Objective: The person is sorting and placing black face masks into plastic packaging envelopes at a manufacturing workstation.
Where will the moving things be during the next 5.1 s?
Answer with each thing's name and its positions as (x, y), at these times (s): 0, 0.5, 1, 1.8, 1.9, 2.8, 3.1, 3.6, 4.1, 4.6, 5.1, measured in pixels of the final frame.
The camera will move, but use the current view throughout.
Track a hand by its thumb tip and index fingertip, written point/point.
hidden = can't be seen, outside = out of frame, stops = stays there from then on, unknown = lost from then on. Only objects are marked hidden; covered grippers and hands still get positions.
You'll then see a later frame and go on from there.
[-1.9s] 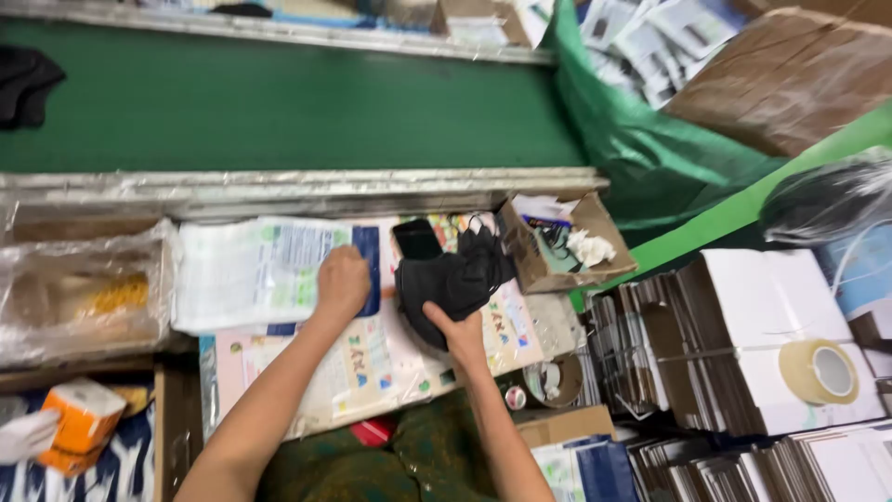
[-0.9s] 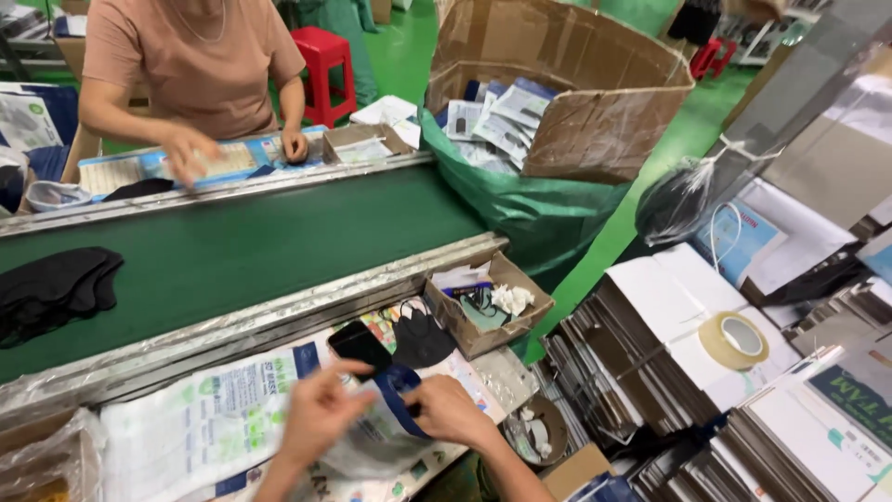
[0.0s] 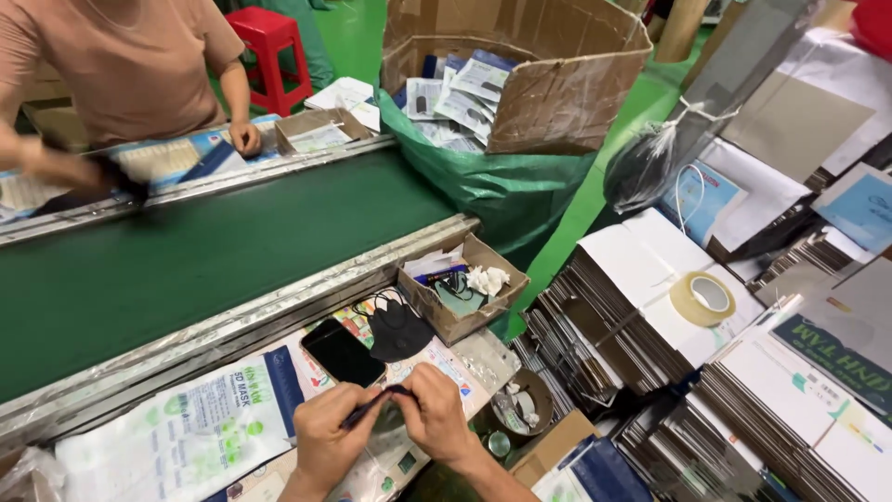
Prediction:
white and blue mask pouch: (374, 423) (337, 433) hidden hidden hidden hidden hidden hidden hidden hidden hidden
loose stack of empty mask pouches: (188, 435) (188, 435) (188, 435) (188, 435) (188, 435) (188, 435) (188, 435) (188, 435) (188, 435) (223, 424) (239, 418)
banded bundle of empty mask pouches: (588, 477) (588, 477) (588, 477) outside outside (494, 422) (409, 472) (332, 494) outside outside outside
left hand: (380, 400)/(373, 395) (327, 381)/(294, 337) (377, 430)/(375, 422) (456, 439)/(452, 442) (453, 438)/(449, 442) (421, 400)/(491, 419) (362, 461)/(386, 414) (313, 494)/(316, 456) outside outside outside
right hand: (394, 396)/(406, 395) (401, 381)/(406, 370) unknown

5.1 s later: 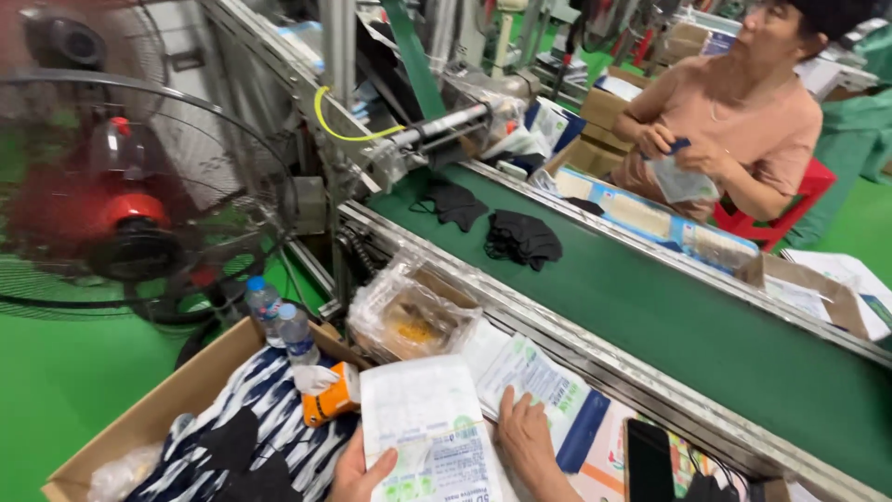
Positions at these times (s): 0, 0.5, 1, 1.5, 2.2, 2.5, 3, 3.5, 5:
loose stack of empty mask pouches: (537, 390) (515, 340) (517, 361) stops
banded bundle of empty mask pouches: (429, 439) (481, 456) (587, 429) hidden hidden hidden hidden hidden hidden
stack of black face masks: (523, 238) (523, 238) (523, 238) (520, 215) (604, 391) (691, 454) (582, 461) (568, 489) (659, 469)
left hand: (394, 451)/(386, 409) (455, 461)/(436, 431) (498, 469)/(482, 473) (529, 248)/(528, 204) (569, 393)/(583, 363) (560, 439)/(567, 412) (547, 500)/(551, 472) outside/(569, 491) (586, 430)/(584, 423)
right hand: (506, 422)/(516, 385) (560, 375)/(560, 353) (509, 408)/(509, 373) (496, 410)/(511, 372) (618, 444)/(625, 422) (674, 498)/(682, 490) outside/(668, 487) outside/(574, 469) (609, 482)/(625, 473)

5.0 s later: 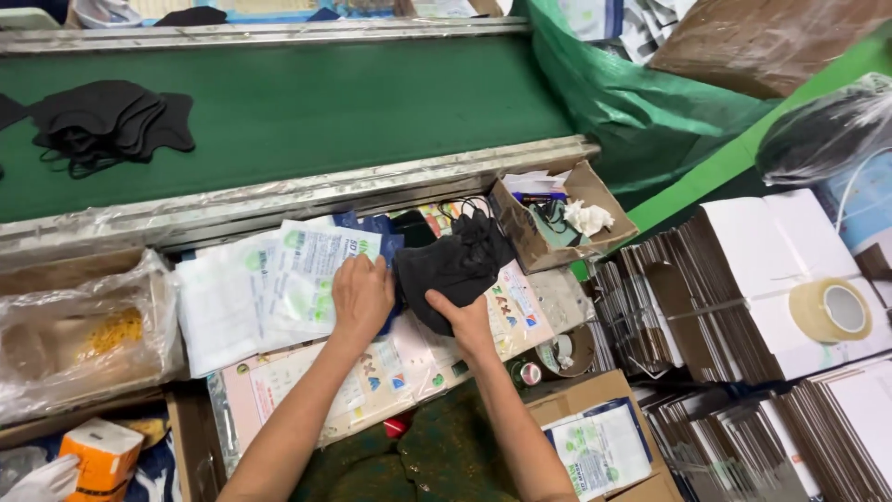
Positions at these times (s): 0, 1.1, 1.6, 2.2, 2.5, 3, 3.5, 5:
loose stack of empty mask pouches: (251, 293) (251, 293) (251, 293) (251, 293) (251, 293) (284, 311) (276, 306) (225, 297)
white and blue mask pouch: (323, 272) (397, 285) (389, 280) (409, 292) (386, 283) hidden hidden hidden
left hand: (388, 271)/(383, 265) (414, 273)/(406, 230) (416, 279)/(416, 252) (418, 261)/(414, 260) (379, 219)/(373, 209) (382, 375)/(376, 309) (323, 368)/(307, 326) (288, 277)/(279, 223)
right hand: (429, 297)/(437, 275) (427, 283)/(425, 276) (433, 275)/(422, 263) (449, 269)/(457, 263) (445, 246)/(453, 241) (474, 219)/(460, 210) (355, 307)/(365, 256) (362, 286)/(365, 225)

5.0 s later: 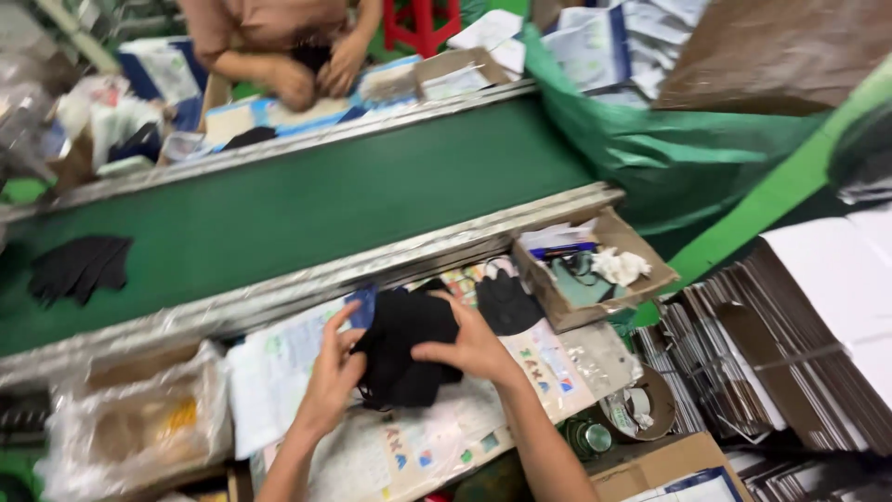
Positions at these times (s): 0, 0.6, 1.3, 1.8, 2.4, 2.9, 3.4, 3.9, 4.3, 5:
stack of black face masks: (407, 346) (453, 350) (471, 422) (484, 432) (497, 369) (475, 349) (454, 350) hidden hidden hidden
white and blue mask pouch: hidden hidden hidden hidden (317, 371) (339, 368) (381, 415) (398, 411) (399, 411) (408, 397)
left hand: (361, 355)/(352, 309) (451, 397)/(442, 371) (478, 447)/(454, 383) (472, 434)/(465, 369) (395, 331)/(386, 326) (402, 347)/(402, 341) (431, 347)/(417, 308) (462, 383)/(446, 328) (471, 358)/(466, 340) (455, 363)/(453, 349)
right hand: (423, 359)/(423, 303) (469, 371)/(483, 343) (492, 439)/(488, 394) (482, 440)/(485, 377) (481, 400)/(490, 372) (467, 379)/(476, 341) (462, 364)/(451, 343) (496, 358)/(495, 347) (513, 345)/(504, 325) (484, 343)/(485, 344)

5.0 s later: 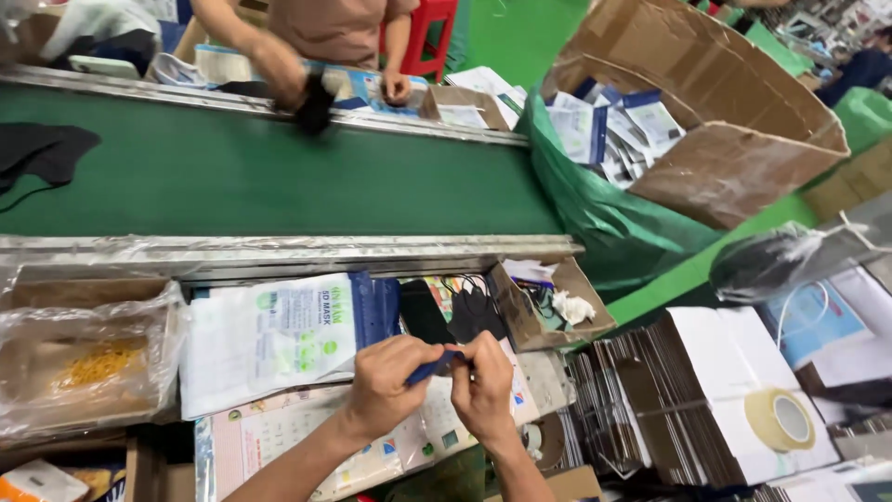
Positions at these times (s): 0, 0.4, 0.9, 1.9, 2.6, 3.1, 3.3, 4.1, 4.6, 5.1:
white and blue mask pouch: (435, 376) (407, 370) (688, 106) (568, 135) hidden hidden hidden hidden hidden hidden
stack of black face masks: hidden hidden hidden hidden (51, 129) (51, 129) (51, 129) (151, 149) (287, 223) (435, 408)
left hand: (432, 364)/(436, 349) (403, 332)/(401, 321) (375, 316)/(358, 269) (439, 353)/(441, 332) (394, 313)/(402, 296) (361, 286)/(367, 269) (338, 257)/(338, 239) (219, 184)/(149, 119) (257, 224)/(255, 212) (406, 429)/(402, 403)
right hand: (454, 352)/(459, 352) (443, 357)/(451, 358) (612, 238)/(592, 226) (471, 348)/(457, 362) (473, 330)/(460, 340) (472, 336)/(460, 347) (475, 337)/(464, 349) (488, 345)/(476, 357) (450, 345)/(448, 328) (472, 389)/(439, 361)

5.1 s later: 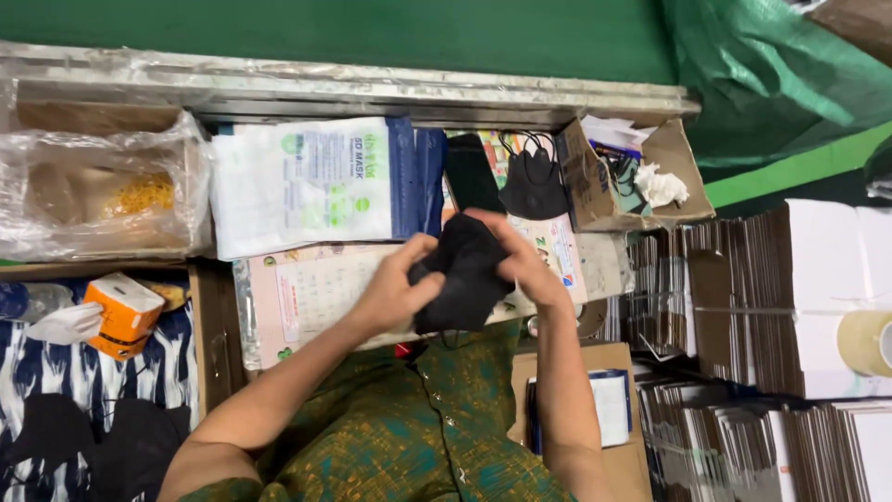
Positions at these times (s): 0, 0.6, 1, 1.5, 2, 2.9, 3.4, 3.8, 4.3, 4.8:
stack of black face masks: (463, 275) (559, 266) (483, 291) (468, 311) (529, 252) (465, 248) (458, 281) hidden hidden hidden
white and blue mask pouch: hidden hidden hidden hidden (316, 194) (352, 195) (428, 248) (471, 283) (470, 257) (504, 277)
left hand: (437, 278)/(437, 249) (491, 337)/(477, 256) (463, 306)/(469, 265) (454, 318)/(468, 267) (415, 180)/(400, 172) (401, 205)/(404, 198) (450, 224)/(455, 157) (490, 284)/(492, 218) (484, 270)/(496, 235) (506, 261)/(505, 254)
right hand: (516, 253)/(485, 213) (561, 273)/(584, 254) (497, 304)/(544, 252) (467, 311)/(470, 265) (513, 264)/(524, 251) (461, 262)/(478, 228) (484, 256)/(478, 226) (490, 285)/(493, 272) (507, 277)/(505, 258) (530, 268)/(541, 272)

